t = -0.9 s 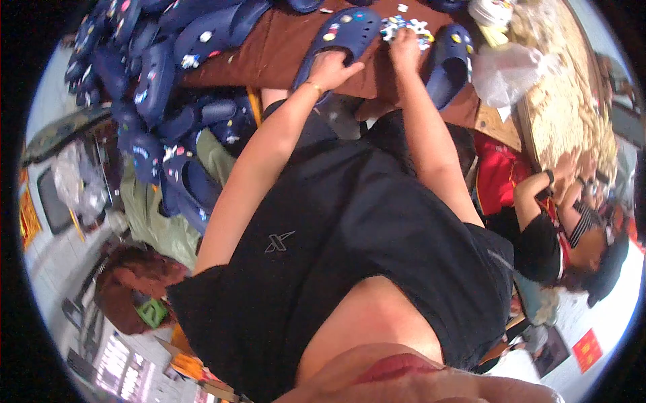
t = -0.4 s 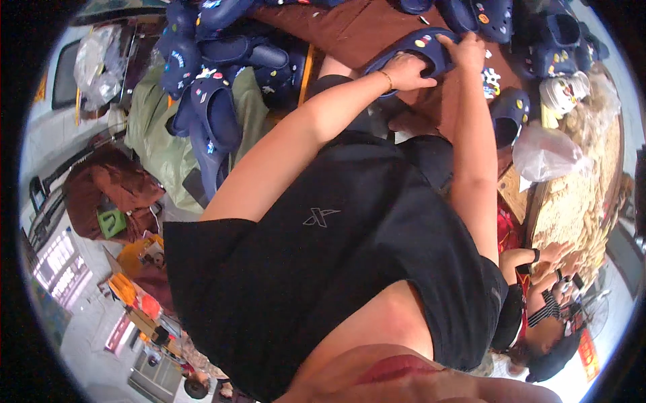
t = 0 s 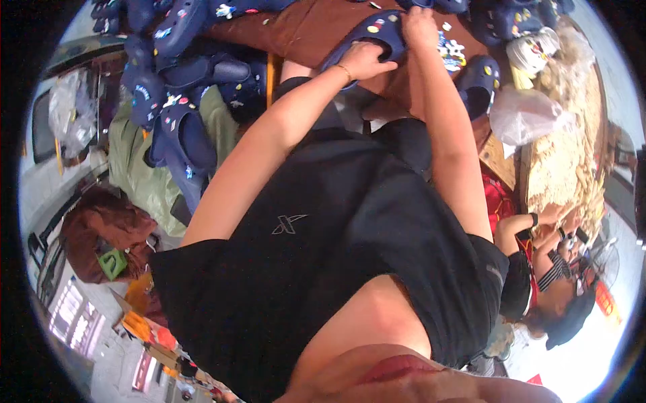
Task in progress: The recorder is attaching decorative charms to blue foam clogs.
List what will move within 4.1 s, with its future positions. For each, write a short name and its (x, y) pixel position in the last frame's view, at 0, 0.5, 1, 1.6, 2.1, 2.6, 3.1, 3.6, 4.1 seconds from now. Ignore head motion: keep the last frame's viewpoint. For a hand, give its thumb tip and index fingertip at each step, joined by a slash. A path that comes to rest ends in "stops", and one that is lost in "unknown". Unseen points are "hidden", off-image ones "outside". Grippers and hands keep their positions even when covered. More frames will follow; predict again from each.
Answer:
navy blue foam clog with charms: (367, 42) (380, 41) (380, 44) stops
left hand: (402, 69)/(381, 61) (400, 72)/(386, 61) (398, 73)/(390, 57) (397, 76)/(377, 67) (389, 73)/(371, 61) (389, 72)/(377, 56) (387, 70)/(377, 55) stops
right hand: (409, 20)/(422, 16) (442, 34)/(447, 32) (376, 33)/(381, 29) (384, 30)/(389, 30) (370, 28)/(372, 26) (363, 29)/(371, 29) (362, 28)/(368, 28) (351, 23)/(362, 14) (357, 25)/(360, 23)

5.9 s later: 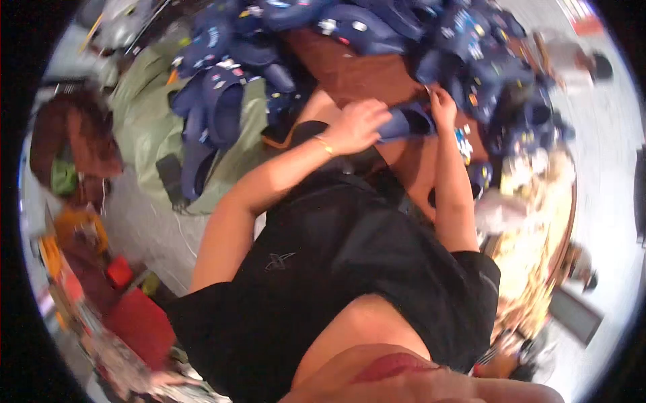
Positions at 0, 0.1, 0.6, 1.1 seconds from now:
left hand: (380, 135)/(390, 118) (366, 113)/(371, 95) (311, 165)/(312, 146) (390, 193)/(400, 188)
right hand: (437, 97)/(438, 94) (445, 104)/(445, 99) (410, 223)/(416, 223) (370, 287)/(355, 282)

